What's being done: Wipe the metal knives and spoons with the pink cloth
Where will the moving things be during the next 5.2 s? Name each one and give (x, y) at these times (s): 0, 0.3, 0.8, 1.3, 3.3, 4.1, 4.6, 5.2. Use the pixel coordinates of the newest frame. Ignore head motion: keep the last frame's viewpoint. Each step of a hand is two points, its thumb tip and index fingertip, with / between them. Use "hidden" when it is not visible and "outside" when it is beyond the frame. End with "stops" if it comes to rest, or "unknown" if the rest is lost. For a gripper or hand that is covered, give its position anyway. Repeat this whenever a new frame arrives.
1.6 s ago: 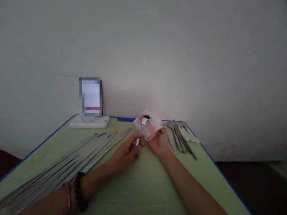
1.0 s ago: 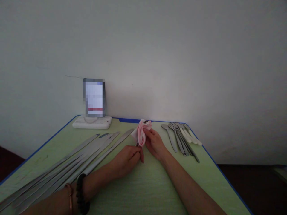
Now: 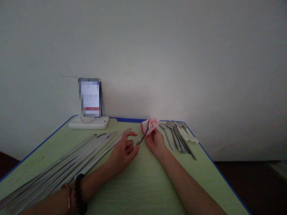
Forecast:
metal spoon: (144, 135) (142, 140) (139, 140) (142, 137) (141, 134) (140, 136) (139, 137) (136, 130)
pink cloth: (150, 126) (147, 126) (142, 132) (147, 131) (147, 123) (144, 126) (146, 128) (139, 132)
left hand: (137, 145)/(137, 137) (138, 149)/(143, 137) (139, 153)/(141, 157) (141, 153)/(144, 157) (137, 141)/(140, 135) unknown
right hand: (150, 122)/(150, 121) (148, 123)/(146, 121) (142, 127)/(141, 128) (162, 118)/(146, 119) (156, 121)/(152, 119) (148, 122)/(144, 122) (144, 125)/(143, 125) (140, 127)/(138, 132)

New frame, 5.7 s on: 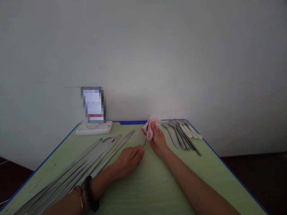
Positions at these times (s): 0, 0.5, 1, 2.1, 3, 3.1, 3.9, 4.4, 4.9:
metal spoon: (145, 141) (144, 142) (144, 142) (143, 143) (146, 132) (148, 132) (147, 138) (146, 136) (144, 137)
left hand: (144, 148)/(139, 159) (144, 148)/(139, 160) (143, 149)/(138, 164) (146, 151)/(139, 163) (141, 141)/(144, 148) (142, 142)/(144, 149) (145, 149)/(140, 158) (142, 145)/(140, 154) (135, 146)/(140, 138)
right hand: (152, 121)/(148, 124) (149, 124)/(145, 128) (149, 123)/(146, 130) (146, 124)/(142, 133) (150, 122)/(145, 128) (152, 121)/(147, 127) (151, 121)/(147, 126) (152, 121)/(150, 123) (149, 123)/(146, 126)

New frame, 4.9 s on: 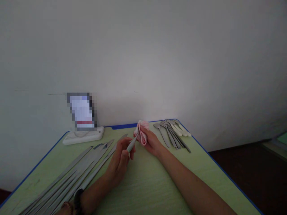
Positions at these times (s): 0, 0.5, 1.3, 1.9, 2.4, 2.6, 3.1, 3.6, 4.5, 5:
metal spoon: (135, 139) (140, 150) (134, 150) (134, 145) (132, 141) (131, 141) (135, 143) (139, 139) (137, 138) (133, 136)
left hand: (126, 149)/(132, 141) (147, 177)/(145, 164) (141, 165)/(142, 171) (139, 158)/(143, 163) (137, 158)/(141, 163) (137, 157)/(140, 164) (138, 161)/(140, 172) (135, 146)/(136, 150) (135, 144)/(137, 146) (132, 143)/(134, 145)
right hand: (140, 125)/(138, 129) (135, 130)/(134, 134) (144, 123)/(142, 123) (143, 128)/(143, 126) (145, 123)/(142, 124) (142, 125)/(140, 123) (142, 126)/(139, 124) (151, 120)/(141, 124) (154, 120)/(144, 121) (147, 122)/(142, 122)

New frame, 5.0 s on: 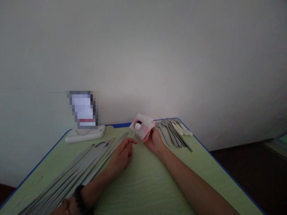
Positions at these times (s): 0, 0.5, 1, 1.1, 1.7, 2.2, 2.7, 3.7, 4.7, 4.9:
metal spoon: (134, 135) (133, 139) (134, 144) (135, 144) (137, 142) (134, 141) (129, 139) (136, 137) (132, 134) (130, 134)
pink cloth: (143, 127) (136, 132) (138, 133) (138, 134) (141, 130) (140, 133) (139, 132) (144, 132) (137, 129) (134, 128)
left hand: (133, 142)/(136, 143) (136, 150)/(139, 153) (137, 155)/(140, 160) (136, 155)/(139, 162) (137, 157)/(142, 160) (137, 149)/(138, 147) (131, 137)/(132, 146) (128, 137)/(134, 146) (134, 141)/(134, 148) (134, 141)/(134, 149)
right hand: (148, 121)/(143, 121) (136, 129)/(136, 132) (137, 128)/(136, 132) (137, 128)/(137, 132) (142, 127)/(140, 127) (140, 128)/(139, 126) (139, 126)/(138, 127) (142, 127)/(143, 125) (145, 124)/(143, 122) (139, 129)/(143, 121)

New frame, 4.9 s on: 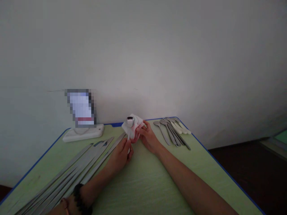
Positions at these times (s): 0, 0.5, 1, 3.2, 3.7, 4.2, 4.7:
metal spoon: (129, 133) (133, 134) (133, 136) (132, 136) (132, 133) (130, 128) (134, 127)
pink cloth: (133, 127) (138, 125) (136, 129) (137, 127) (137, 124) (136, 123) (138, 125)
left hand: (133, 140)/(133, 148) (134, 141)/(136, 147) (135, 142)/(137, 149) (133, 137)/(134, 148) (132, 134)/(132, 144) (129, 129)/(128, 141) (133, 133)/(133, 142)
right hand: (138, 128)/(142, 120) (142, 126)/(144, 121) (143, 123)/(139, 125) (136, 124)/(136, 130) (138, 120)/(136, 127) (139, 119)/(137, 124) (137, 122)/(137, 123)

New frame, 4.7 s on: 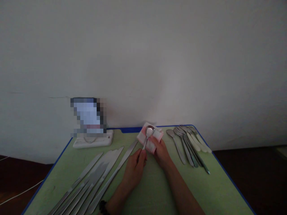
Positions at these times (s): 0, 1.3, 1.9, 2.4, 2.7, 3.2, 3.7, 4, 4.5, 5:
metal spoon: (146, 142) (150, 148) (149, 148) (150, 141) (146, 141) (151, 146) (148, 145) (148, 144) (149, 141) (153, 143)
pink cloth: (150, 137) (153, 135) (153, 137) (155, 134) (145, 140) (154, 134) (150, 139) (152, 138) (152, 133) (158, 135)
left hand: (145, 150)/(145, 160) (150, 154)/(153, 163) (149, 154)/(153, 165) (145, 149)/(149, 157) (148, 151)/(149, 162) (151, 159)/(154, 167) (150, 155)/(144, 172) (148, 151)/(150, 161) (148, 152)/(147, 166) (149, 151)/(146, 167)
right hand: (150, 136)/(149, 134) (156, 132)/(150, 134) (156, 131)/(153, 138) (164, 127)/(156, 126) (150, 135)/(146, 135) (158, 130)/(155, 129) (151, 133)/(150, 131) (154, 131)/(152, 129) (156, 133)/(153, 131) (163, 129)/(156, 128)

